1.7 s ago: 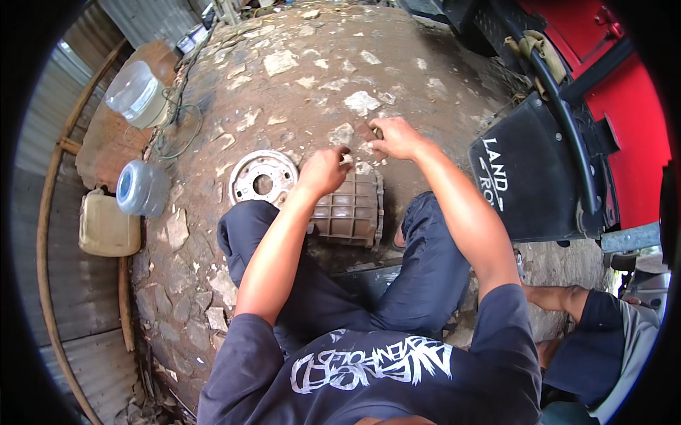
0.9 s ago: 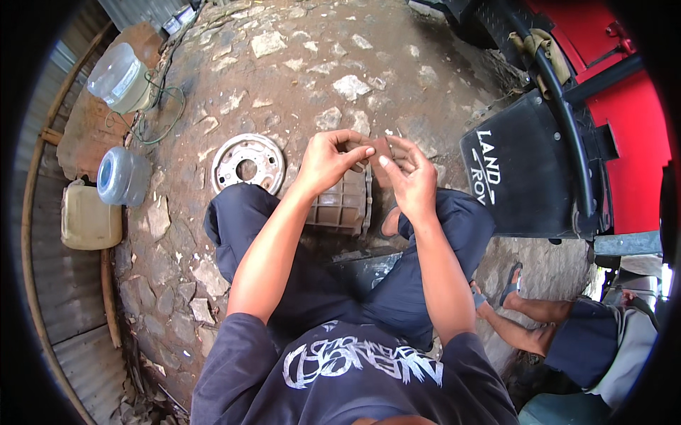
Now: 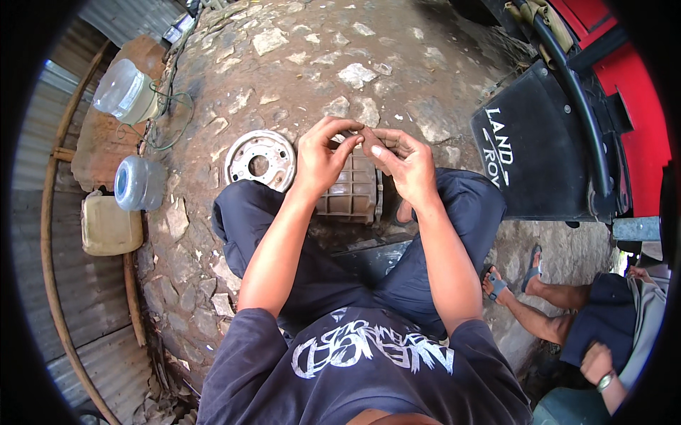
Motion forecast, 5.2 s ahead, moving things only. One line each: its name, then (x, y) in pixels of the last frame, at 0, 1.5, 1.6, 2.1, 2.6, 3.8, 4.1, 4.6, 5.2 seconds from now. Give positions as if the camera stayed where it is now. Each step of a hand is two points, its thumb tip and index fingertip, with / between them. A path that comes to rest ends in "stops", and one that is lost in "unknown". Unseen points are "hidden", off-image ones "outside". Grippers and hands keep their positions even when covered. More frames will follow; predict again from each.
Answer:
brown sandpaper piece: (371, 146) (388, 167) hidden hidden hidden hidden hidden hidden hidden
left hand: (359, 137)/(358, 123) (359, 154)/(345, 159) (346, 173)/(334, 168) (346, 185)/(336, 170) (348, 184)/(338, 168) unknown
right hand: (374, 147)/(371, 134) (388, 151)/(389, 147) (384, 181)/(384, 177) (370, 179)/(368, 175) (367, 177)/(366, 175) (367, 180)/(366, 177) (365, 182)/(365, 179) (367, 176)/(366, 171) (354, 174)/(354, 170)

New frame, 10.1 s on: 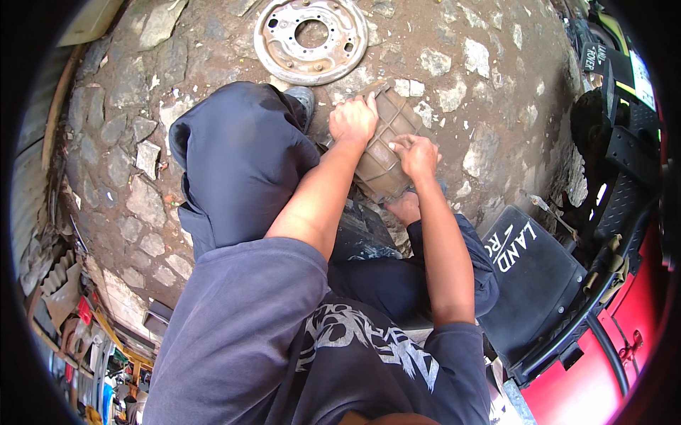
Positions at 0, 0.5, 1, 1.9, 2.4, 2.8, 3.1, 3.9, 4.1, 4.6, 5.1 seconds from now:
brown sandpaper piece: hidden (406, 143) (405, 135) (578, 150) (526, 131) (545, 153) (560, 145) (561, 157) (552, 169) (551, 170) (527, 164)
left hand: (372, 95)/(359, 107) (373, 95)/(360, 106) (374, 94)/(360, 106) (557, 183)/(561, 133) (520, 116)/(498, 80) (548, 147)/(540, 127) (568, 154)/(560, 133) (541, 181)/(563, 149) (541, 186)/(557, 153) (542, 176)/(548, 152) (532, 166)/(523, 151)
right hand: (392, 144)/(397, 138) (394, 144)/(400, 142) (392, 137)/(400, 135) (579, 163)/(595, 124) (520, 153)/(539, 135) (535, 154)/(541, 148) (541, 156)/(548, 145) (548, 186)/(550, 162) (535, 183)/(540, 156) (536, 183)/(544, 175) (513, 168)/(526, 178)

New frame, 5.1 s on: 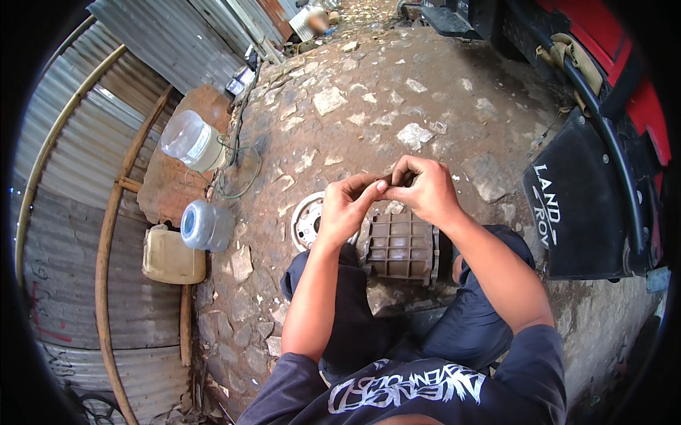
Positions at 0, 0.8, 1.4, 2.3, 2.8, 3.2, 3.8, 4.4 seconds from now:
brown sandpaper piece: (387, 181) (386, 166) (380, 172) (373, 192) (370, 175) (363, 159) (373, 161) (370, 167)
left hand: (379, 182)/(384, 178) (357, 176)/(365, 168) (367, 174)/(364, 161) (372, 178)/(371, 176) (363, 170)/(362, 166) (372, 175)/(361, 160) (378, 180)/(378, 168) (374, 181)/(378, 172)
right hand: (382, 193)/(401, 183) (386, 168)/(397, 132) (375, 185)/(381, 157) (388, 183)/(389, 173) (385, 196)/(386, 166) (385, 188)/(382, 166) (389, 178)/(392, 170) (397, 185)/(392, 172)

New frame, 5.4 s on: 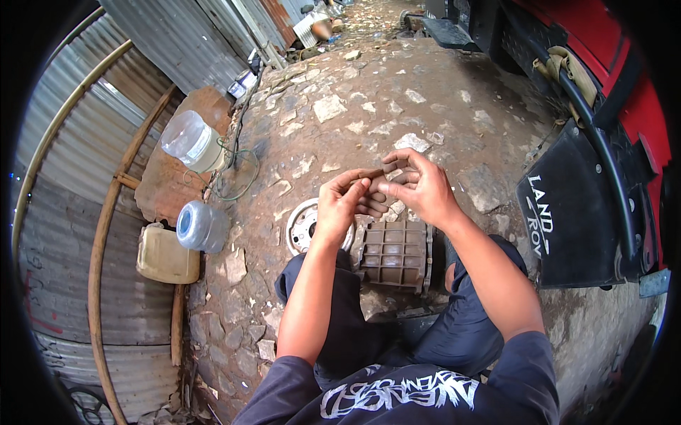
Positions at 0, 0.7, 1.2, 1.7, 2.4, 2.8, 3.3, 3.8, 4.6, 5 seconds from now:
brown sandpaper piece: (377, 176) (379, 189) (375, 188) (374, 187) (395, 196) (406, 200) (410, 238) (401, 236) (404, 240) (402, 233)
left hand: (368, 180)/(379, 176) (368, 174)/(376, 188) (367, 175)/(374, 189) (366, 175)/(372, 188) (385, 200)/(388, 190) (378, 203)/(367, 200) (378, 246)/(369, 241) stops
right hand: (383, 184)/(384, 169) (380, 181)/(380, 178) (378, 193)/(378, 178) (380, 187)/(379, 182) (397, 195)/(388, 193) (401, 204)/(404, 194) (402, 241)/(402, 233) (397, 242)/(397, 236) (396, 245)/(399, 239) (396, 239)/(399, 234)

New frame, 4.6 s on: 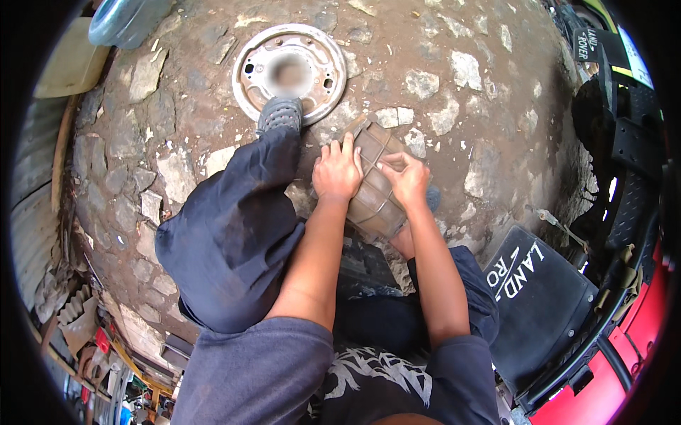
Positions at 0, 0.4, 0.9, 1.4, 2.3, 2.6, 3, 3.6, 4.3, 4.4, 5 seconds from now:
brown sandpaper piece: (392, 165) (395, 154) (394, 151) (390, 157) (373, 138) (376, 135) (378, 141) stops
right hand: (379, 163)/(385, 157) (383, 155)/(390, 151) (384, 153)/(390, 149) (383, 157)/(389, 153) (369, 141)/(371, 133) (369, 140)/(372, 134) (373, 145)/(375, 137) (374, 144)/(375, 136) (366, 146)/(370, 138) stops

